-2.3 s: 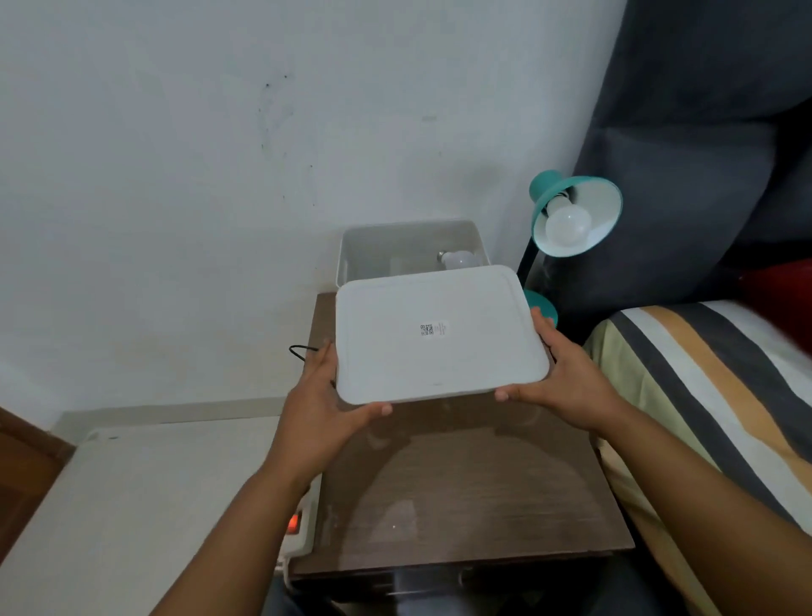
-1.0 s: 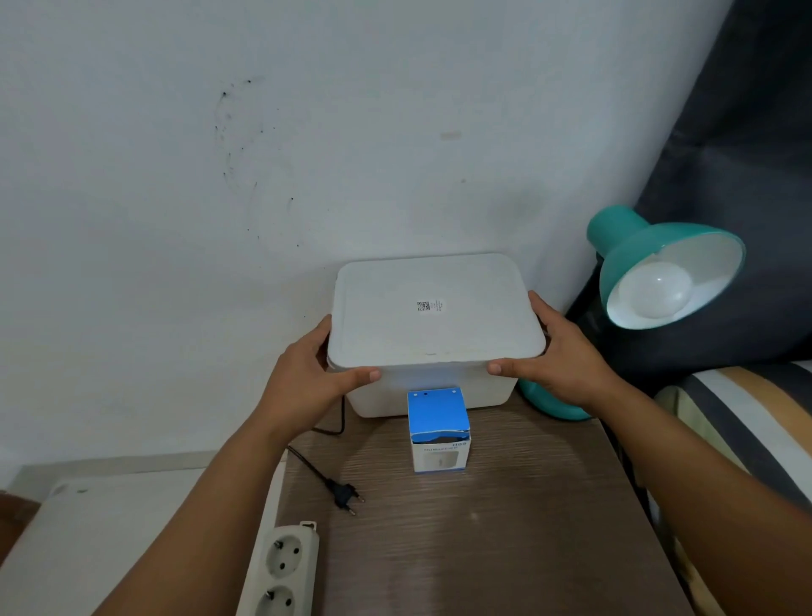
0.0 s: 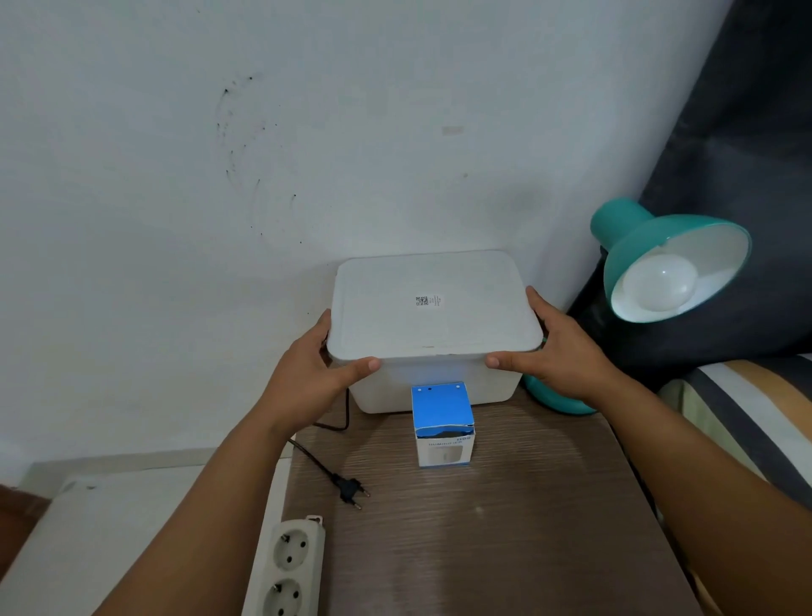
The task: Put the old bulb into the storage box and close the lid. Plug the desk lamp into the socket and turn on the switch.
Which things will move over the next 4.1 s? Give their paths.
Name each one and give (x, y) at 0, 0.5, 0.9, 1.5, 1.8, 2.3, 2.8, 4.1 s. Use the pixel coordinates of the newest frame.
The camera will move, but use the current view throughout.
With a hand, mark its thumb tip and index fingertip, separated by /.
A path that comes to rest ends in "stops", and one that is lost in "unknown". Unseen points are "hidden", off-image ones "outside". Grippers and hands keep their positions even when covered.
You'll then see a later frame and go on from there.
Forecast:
black lamp plug with cord: (348, 488) (348, 488) (348, 488) (344, 484) (354, 485) (330, 511) (285, 540) (287, 549)
left hand: (376, 361)/(359, 307) (379, 372)/(337, 325) (299, 488)/(269, 447) (293, 609)/(284, 523) stops
right hand: (486, 364)/(506, 290) (485, 364)/(535, 291) (487, 390)/(490, 350) (334, 496)/(337, 461) (336, 500)/(339, 474) (319, 526)/(324, 505) (285, 549)/(281, 538) (286, 548)/(280, 541)

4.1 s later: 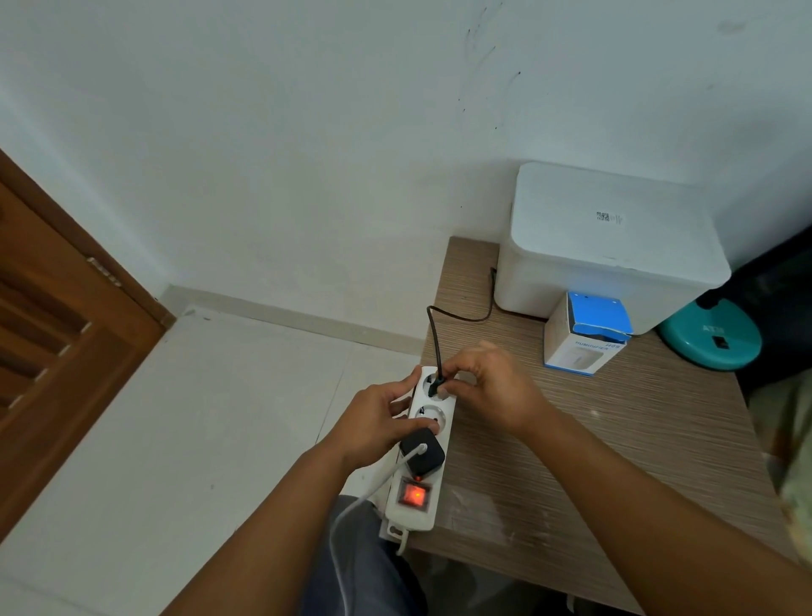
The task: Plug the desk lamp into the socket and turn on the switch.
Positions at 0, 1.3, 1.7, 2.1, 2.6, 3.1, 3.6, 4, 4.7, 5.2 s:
left hand: (435, 425)/(425, 370) (446, 384)/(426, 335) (623, 435)/(599, 374) (697, 456)/(669, 398) (702, 392)/(686, 347) (699, 393)/(675, 347) stops
right hand: (439, 382)/(434, 376) (507, 405)/(502, 376) (654, 469)/(652, 434) (751, 483)/(756, 448) (710, 402)/(739, 362) (701, 380)/(737, 342) (705, 382)/(743, 340) (705, 389)/(732, 343) (709, 400)/(730, 375) (706, 400)/(728, 375)

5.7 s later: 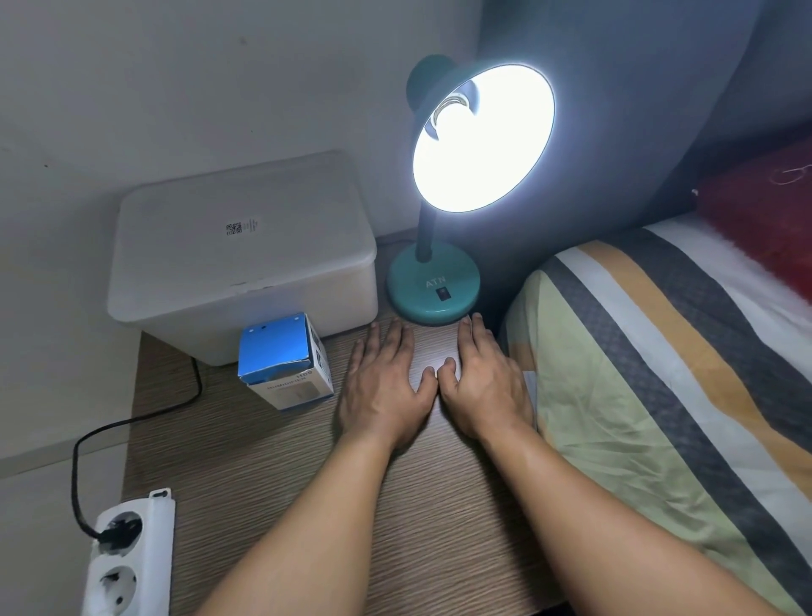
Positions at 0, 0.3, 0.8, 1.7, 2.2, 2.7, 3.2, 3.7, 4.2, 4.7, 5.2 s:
left hand: (430, 363)/(405, 320) (430, 363)/(405, 321) (430, 363)/(406, 320) (431, 364)/(406, 320) (431, 364)/(406, 320) (430, 365)/(408, 320) (427, 372)/(403, 325) (322, 465)/(318, 428) (273, 436)/(260, 386) (290, 410)/(282, 374) (256, 364)/(281, 394)
right hand: (448, 360)/(465, 320) (449, 360)/(466, 319) (449, 360)/(465, 318) (446, 339)/(445, 286) (433, 335)/(445, 284) (429, 340)/(445, 282) (443, 361)/(451, 309) (371, 408)/(387, 359) (314, 411)/(320, 355) (321, 399)/(335, 344) (316, 346)/(328, 354)

